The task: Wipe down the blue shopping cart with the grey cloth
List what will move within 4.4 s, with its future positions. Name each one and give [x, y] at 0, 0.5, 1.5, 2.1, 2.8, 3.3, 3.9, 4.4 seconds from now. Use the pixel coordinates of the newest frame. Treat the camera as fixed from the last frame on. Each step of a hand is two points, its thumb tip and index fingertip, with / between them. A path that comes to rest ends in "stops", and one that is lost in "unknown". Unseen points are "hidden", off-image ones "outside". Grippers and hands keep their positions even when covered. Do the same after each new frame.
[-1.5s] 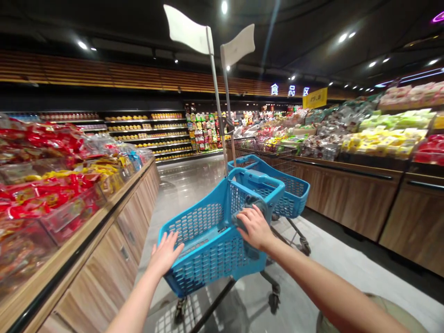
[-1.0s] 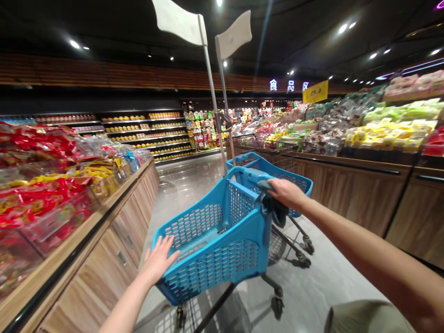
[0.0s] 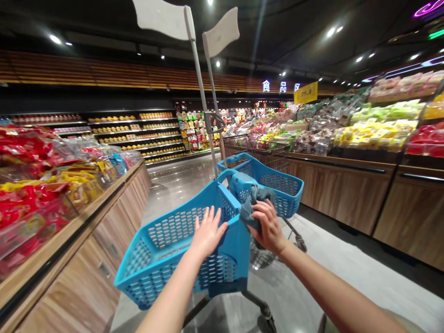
blue shopping cart with white flag: [191, 242] [186, 256] [175, 253] [171, 249] [173, 248] [171, 249] [174, 249] [165, 258]
grey cloth: [254, 207] [260, 197] [280, 194] [244, 209] [231, 211] [211, 245] [230, 216] [226, 223]
left hand: [227, 221]/[221, 210] [233, 232]/[229, 220] [214, 240]/[218, 230] [210, 240]/[215, 231] [189, 226]/[194, 219] [171, 231]/[169, 214] [149, 225]/[148, 216] [145, 226]/[139, 213]
right hand: [252, 221]/[251, 213] [267, 186]/[268, 179] [276, 197]/[277, 183] [236, 211]/[237, 200] [233, 209]/[230, 200] [213, 233]/[206, 224] [221, 194]/[221, 194] [215, 205]/[212, 201]

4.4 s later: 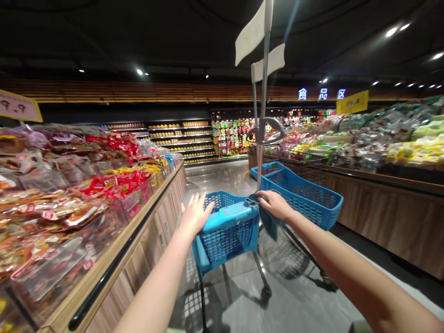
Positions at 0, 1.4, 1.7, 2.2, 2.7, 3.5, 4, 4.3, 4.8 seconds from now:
blue shopping cart with white flag: [223, 228] [223, 226] [224, 226] [228, 228] [236, 221] [235, 221] [233, 220] [232, 220] [238, 218]
grey cloth: [266, 215] [258, 215] [260, 214] [239, 213] [265, 199] [269, 201] [262, 203] [254, 202] [264, 201]
left hand: [214, 203]/[206, 195] [201, 203]/[192, 196] [206, 210]/[203, 199] [214, 209]/[206, 193] [221, 202]/[212, 189] [219, 204]/[212, 189] unknown
right hand: [258, 198]/[255, 196] [254, 199]/[255, 199] [258, 198]/[257, 199] [238, 211]/[234, 201] [262, 199]/[260, 196] [269, 193]/[269, 193] [262, 197]/[261, 194] [228, 200]/[228, 195] [264, 198]/[263, 195]

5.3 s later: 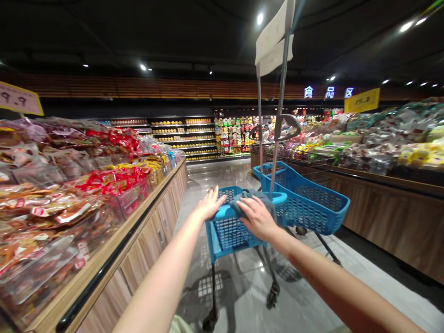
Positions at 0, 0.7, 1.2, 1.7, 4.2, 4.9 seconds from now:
blue shopping cart with white flag: [234, 224] [237, 223] [233, 243] [247, 239] [239, 251] [239, 254]
grey cloth: [251, 203] [273, 207] [269, 253] [312, 171] hidden [285, 120]
left hand: [225, 197]/[217, 187] [223, 198]/[215, 188] [185, 208]/[184, 192] [244, 205]/[234, 189] [233, 207]/[223, 187] [230, 213]/[220, 188]
right hand: [243, 217]/[238, 203] [269, 196]/[271, 196] [270, 248]/[262, 236] [318, 172]/[315, 159] unknown

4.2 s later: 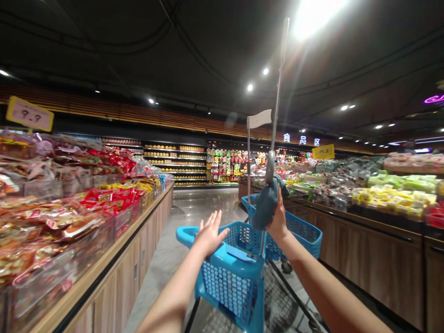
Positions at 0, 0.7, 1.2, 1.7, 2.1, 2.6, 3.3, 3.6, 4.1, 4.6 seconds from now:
blue shopping cart with white flag: [230, 268] [231, 270] [232, 262] [231, 260] [231, 259] [230, 258] [227, 269] [231, 277] [231, 269] [239, 268]
grey cloth: hidden [264, 172] [268, 162] [275, 209] [280, 247] [259, 242] [226, 235] [206, 216] [219, 265] [220, 267]

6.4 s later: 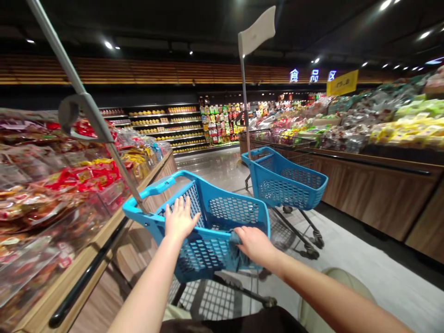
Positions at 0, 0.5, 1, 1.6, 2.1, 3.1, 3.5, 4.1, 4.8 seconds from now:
blue shopping cart with white flag: [208, 229] [209, 227] [216, 228] [222, 231] [225, 230] [220, 230] [216, 227] [233, 222] [236, 221]
grey cloth: [239, 248] [255, 254] [264, 231] [265, 245] [266, 250] [245, 200] [228, 272] [273, 189] [239, 246]
left hand: [197, 213]/[188, 198] [197, 211]/[190, 195] [221, 218]/[212, 205] [216, 223]/[209, 203] [212, 219]/[208, 201] [222, 255]/[216, 229] [197, 236]/[197, 218] [203, 235]/[203, 214] [215, 233]/[206, 218]
right hand: [240, 245]/[236, 234] [264, 236]/[258, 227] [261, 248]/[253, 242] [275, 247]/[263, 237] [268, 258]/[260, 248] [241, 204]/[241, 203] [221, 268]/[220, 253] [271, 187]/[269, 183] [237, 240]/[233, 228]

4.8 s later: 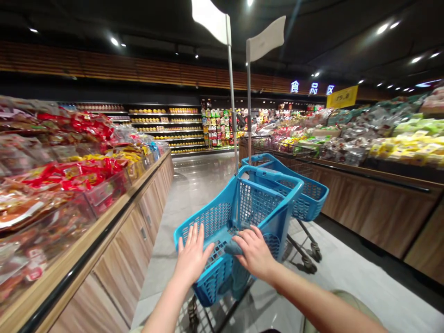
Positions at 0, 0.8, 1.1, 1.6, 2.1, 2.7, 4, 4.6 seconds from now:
blue shopping cart with white flag: [234, 231] [232, 233] [229, 232] [230, 233] [229, 230] [226, 231] [230, 230] [225, 229]
grey cloth: [237, 261] [271, 209] [232, 246] [266, 213] [239, 231] [262, 210] [278, 223] [240, 245]
left hand: [211, 244]/[202, 227] [202, 241]/[195, 225] [201, 239]/[194, 225] [204, 238]/[195, 224] [208, 237]/[198, 223] [204, 238]/[195, 224] [198, 230]/[192, 219] [197, 235]/[191, 220]
right hand: [236, 254]/[232, 241] [266, 220]/[262, 210] [227, 252]/[226, 235] [267, 219]/[262, 207] [235, 231]/[237, 226] [257, 206]/[259, 205] [244, 219]/[247, 217] [237, 234]/[236, 226]

